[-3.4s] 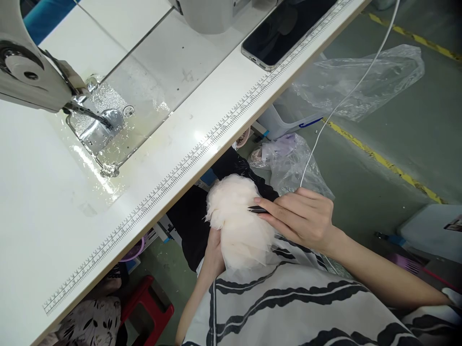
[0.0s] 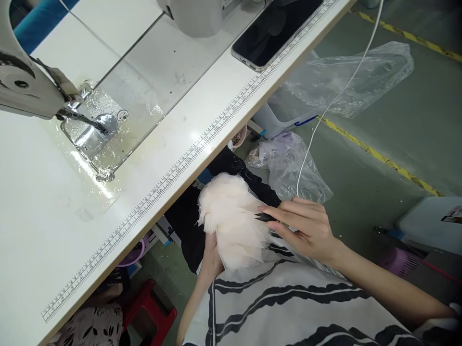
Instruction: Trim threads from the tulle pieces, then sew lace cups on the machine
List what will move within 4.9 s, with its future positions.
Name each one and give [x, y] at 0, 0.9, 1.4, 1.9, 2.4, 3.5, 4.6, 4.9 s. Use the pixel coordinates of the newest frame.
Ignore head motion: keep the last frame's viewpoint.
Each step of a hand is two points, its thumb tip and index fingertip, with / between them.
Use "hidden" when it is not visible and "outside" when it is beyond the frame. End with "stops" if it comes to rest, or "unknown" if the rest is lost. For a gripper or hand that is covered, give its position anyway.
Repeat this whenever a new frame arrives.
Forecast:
green-handled thread snips: [270, 218] [263, 219] [267, 222] [269, 222] [276, 221] [258, 219] [270, 224] [265, 223]
left hand: [229, 229]/[225, 215] [228, 226]/[225, 212] [226, 232]/[229, 221] [224, 236]/[226, 225] unknown
right hand: [269, 219]/[261, 209] [262, 220]/[250, 211] [266, 220]/[254, 215] [266, 223]/[255, 215] [270, 222]/[265, 212] [255, 219]/[253, 209] [266, 225]/[259, 214] [260, 224]/[254, 213]

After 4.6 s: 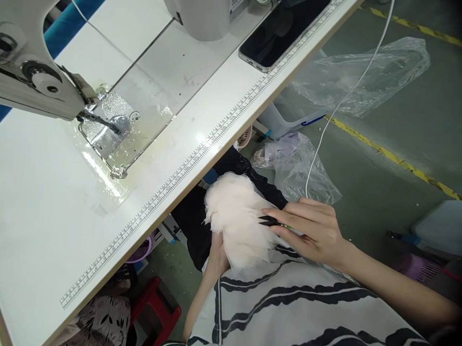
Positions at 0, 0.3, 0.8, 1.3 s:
green-handled thread snips: [276, 222] [271, 221] [268, 219] [272, 213]
right hand: [272, 223]/[266, 212] [266, 222]/[260, 211] [263, 219]/[258, 208] [268, 215]/[265, 205]

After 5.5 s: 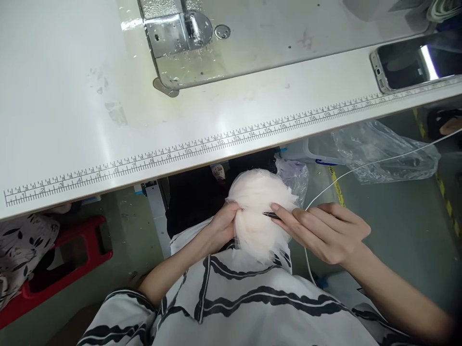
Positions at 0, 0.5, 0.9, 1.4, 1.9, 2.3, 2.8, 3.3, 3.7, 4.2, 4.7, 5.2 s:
green-handled thread snips: [278, 216] [287, 218] [281, 218] [280, 218] [281, 212] [291, 193] [299, 202] [289, 215] [296, 228] [294, 234] [286, 216] [288, 216]
right hand: [273, 213]/[272, 212] [281, 216]/[281, 205] [277, 216]/[274, 203] [279, 214]/[275, 208] [280, 209]/[278, 199] [286, 196]/[283, 184] [295, 203]/[292, 191] [286, 215]/[283, 203] [290, 231]/[282, 212] [289, 235]/[280, 216] [284, 213]/[282, 204] [286, 216]/[283, 203]

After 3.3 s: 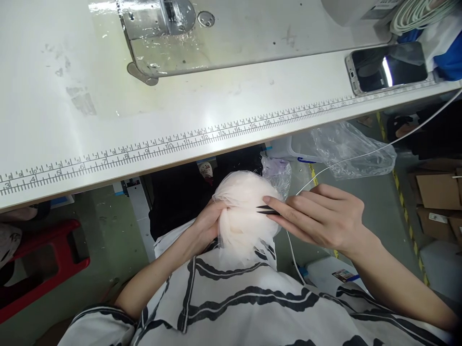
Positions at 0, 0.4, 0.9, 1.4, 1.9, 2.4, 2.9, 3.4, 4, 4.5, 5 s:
green-handled thread snips: [274, 210] [279, 223] [278, 228] [271, 211] [273, 211] [268, 212] [284, 210] [274, 209] [274, 200] [267, 190] [274, 196]
left hand: [239, 209]/[237, 194] [238, 207]/[236, 194] [234, 208]/[230, 190] [234, 209]/[231, 190] [234, 208]/[230, 191] [235, 208]/[229, 189] [235, 207]/[230, 187] [234, 208]/[230, 191] [238, 209]/[234, 190] [242, 210]/[240, 191] [240, 205]/[242, 190]
right hand: [271, 210]/[268, 199] [275, 226]/[267, 207] [274, 229]/[264, 212] [269, 209]/[267, 200] [270, 211]/[268, 199] [268, 210]/[263, 201] [279, 209]/[274, 200] [270, 209]/[267, 198] [273, 199]/[268, 191] [266, 190]/[261, 182] [268, 198]/[265, 185]

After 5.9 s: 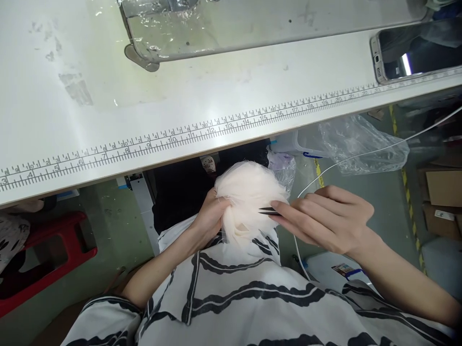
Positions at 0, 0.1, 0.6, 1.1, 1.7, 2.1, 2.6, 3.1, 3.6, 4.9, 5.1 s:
green-handled thread snips: [275, 211] [275, 213] [273, 214] [274, 214] [275, 215] [290, 223] [273, 217] [275, 217] [285, 191] [295, 189] [291, 189]
left hand: [237, 204]/[235, 182] [237, 203]/[235, 182] [240, 202]/[235, 182] [239, 202]/[234, 182] [237, 203]/[236, 183] [240, 204]/[237, 183] [241, 203]/[240, 183] [241, 203]/[240, 183] [248, 205]/[244, 188] [254, 202]/[249, 186] [254, 201]/[250, 189]
right hand: [273, 210]/[276, 204] [273, 210]/[278, 208] [271, 212]/[279, 209] [272, 209]/[280, 211] [270, 213]/[274, 207] [282, 227]/[278, 215] [275, 211]/[281, 218] [272, 213]/[280, 218] [265, 193]/[271, 201] [284, 195]/[280, 189] [279, 194]/[275, 190]

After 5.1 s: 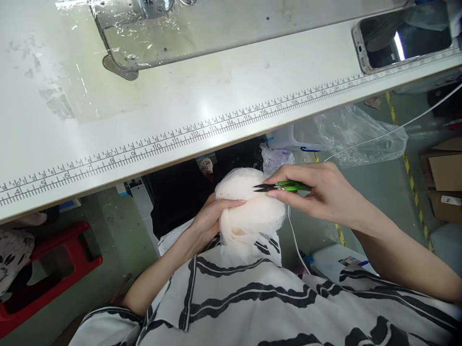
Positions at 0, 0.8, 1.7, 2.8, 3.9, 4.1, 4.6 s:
green-handled thread snips: [282, 186] [275, 181] [277, 184] [278, 176] [285, 190] stops
right hand: [269, 193]/[266, 188] [266, 186]/[267, 179] [267, 190]/[267, 179] [268, 180]/[268, 171] [277, 193]/[276, 187] [273, 193]/[271, 187] [273, 193]/[270, 188]

